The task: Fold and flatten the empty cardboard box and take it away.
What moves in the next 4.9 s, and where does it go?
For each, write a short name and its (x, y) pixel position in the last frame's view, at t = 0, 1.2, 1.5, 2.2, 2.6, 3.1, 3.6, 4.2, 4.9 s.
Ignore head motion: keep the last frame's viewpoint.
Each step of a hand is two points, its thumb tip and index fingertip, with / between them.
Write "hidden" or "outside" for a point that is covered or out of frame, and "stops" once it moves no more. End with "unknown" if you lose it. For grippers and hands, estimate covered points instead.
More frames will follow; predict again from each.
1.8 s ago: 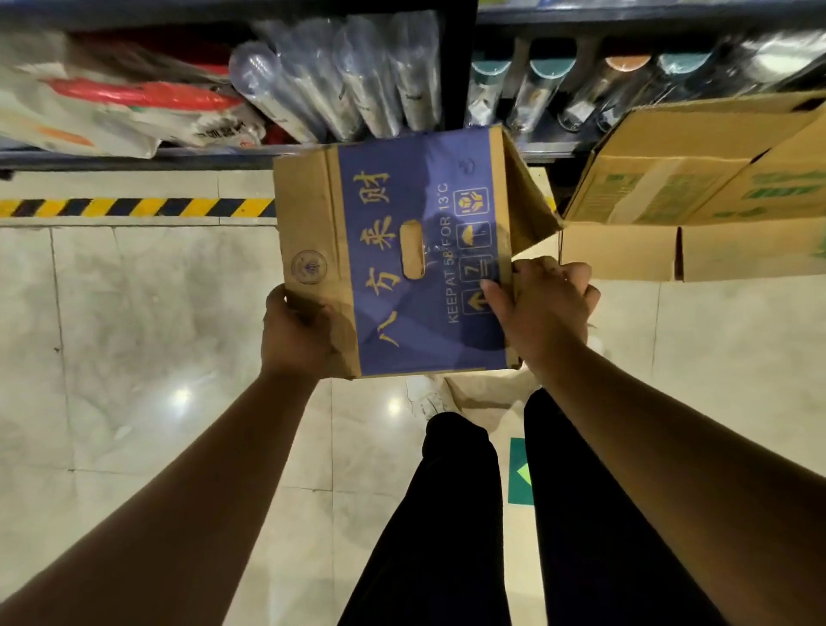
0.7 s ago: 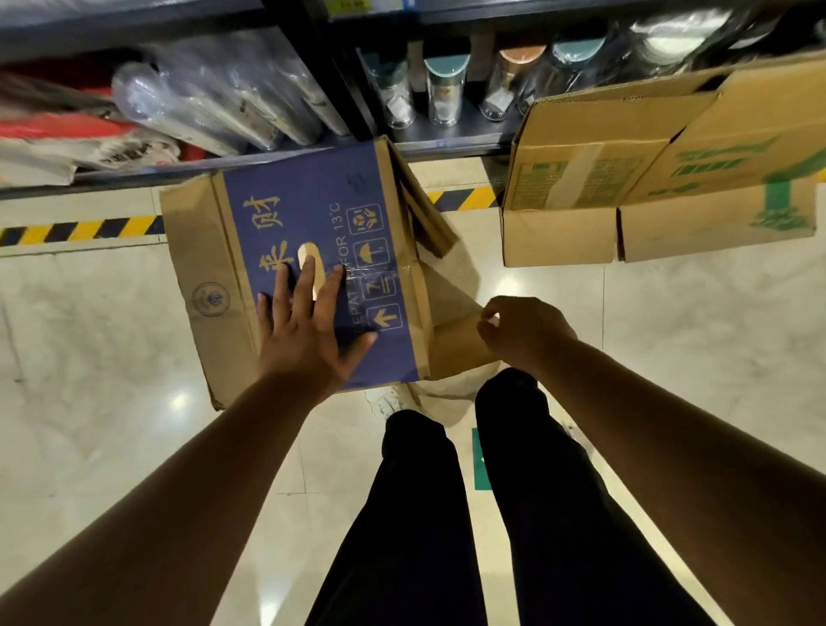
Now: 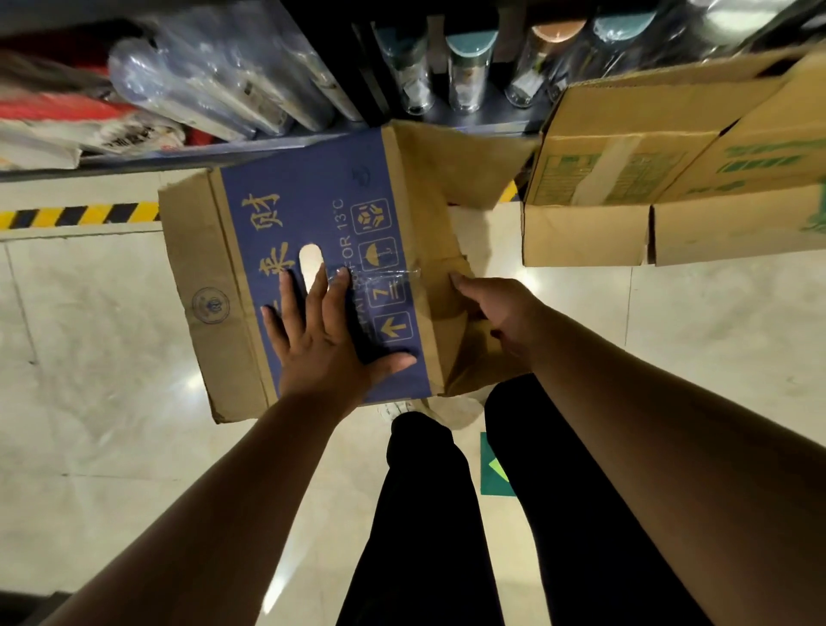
blue and brown banana box: (338, 271) (240, 300) (209, 328) (172, 360) (310, 358) (416, 339) (441, 329) (438, 345) (489, 313)
left hand: (414, 350)/(337, 272) (343, 257)/(258, 178) (171, 298)/(115, 231) outside (5, 366)/(26, 305) (240, 312)/(239, 283) (271, 277)/(283, 305) (228, 284)/(258, 302) (415, 328)/(391, 243)
right hand: (444, 263)/(462, 286) (330, 336)/(330, 344) (338, 340)/(343, 341) (375, 373)/(395, 357) (506, 350)/(544, 341) (570, 353)/(598, 340) (585, 345)/(597, 340) (649, 402)/(638, 372) (661, 341)/(659, 342)

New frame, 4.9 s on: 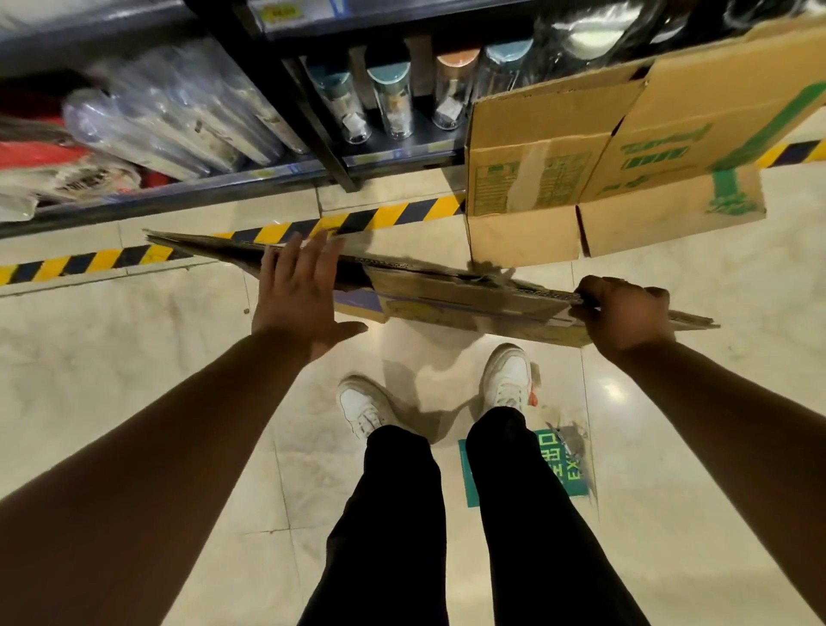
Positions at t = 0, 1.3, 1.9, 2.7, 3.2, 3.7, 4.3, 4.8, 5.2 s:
blue and brown banana box: (432, 294) (669, 162) (665, 173) (678, 210) (802, 225) hidden hidden hidden hidden
flattened brown box with green print: (632, 148) (632, 148) (753, 69) (751, 139) outside hidden hidden hidden hidden
left hand: (365, 316)/(335, 239) (593, 112)/(574, 104) (554, 161)/(556, 124) (576, 186)/(570, 168) (552, 285)/(535, 242) unknown
right hand: (586, 302)/(585, 303) (794, 101)/(802, 56) (797, 123)/(820, 79) (821, 163)/(823, 130) outside unknown

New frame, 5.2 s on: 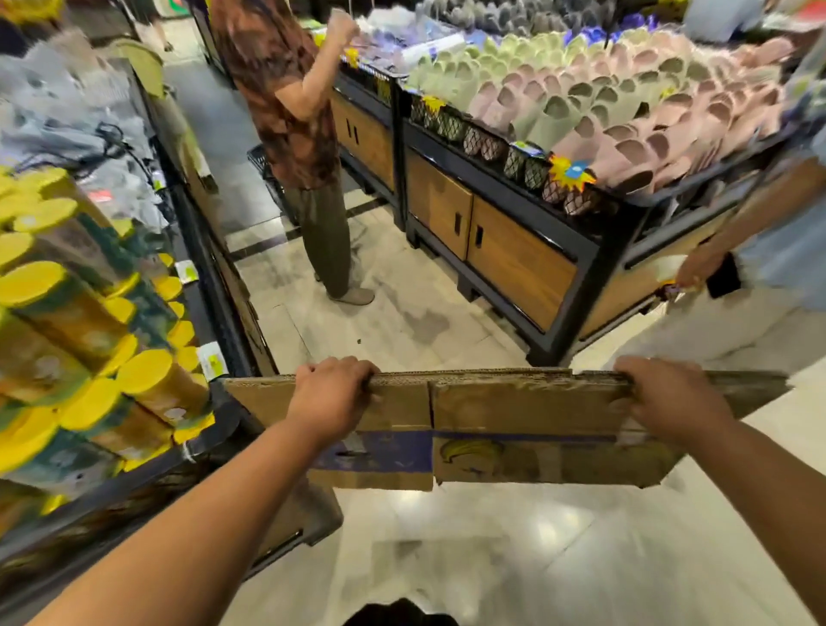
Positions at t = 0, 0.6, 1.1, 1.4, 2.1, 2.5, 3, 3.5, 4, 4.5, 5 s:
blue and brown banana box: (490, 428) (424, 271) (360, 223) (327, 212) (266, 196) (237, 172) (217, 131) (200, 124) (211, 156) (214, 180) (215, 179)
flattened brown box with green print: (497, 373) (418, 238) (347, 202) (316, 198) (249, 193) (225, 169) (207, 128) (192, 122) (204, 155) (207, 181) (209, 180)
left hand: (382, 381)/(378, 366) (346, 270)/(341, 261) (303, 236)/(294, 233) (276, 234)/(268, 232) (242, 219)/(231, 223) (222, 193)/(212, 196) (207, 145)/(201, 147) (192, 135)/(186, 140) (207, 164)/(202, 168) (215, 192)/(209, 197) (216, 190)/(211, 197)
right hand: (613, 393)/(613, 379) (484, 239)/(484, 224) (402, 189)/(402, 181) (360, 178)/(356, 172) (272, 170)/(267, 167) (244, 142)/(239, 145) (220, 104)/(214, 109) (207, 103)/(203, 103) (211, 142)/(209, 144) (209, 167)/(208, 169) (212, 167)/(208, 168)

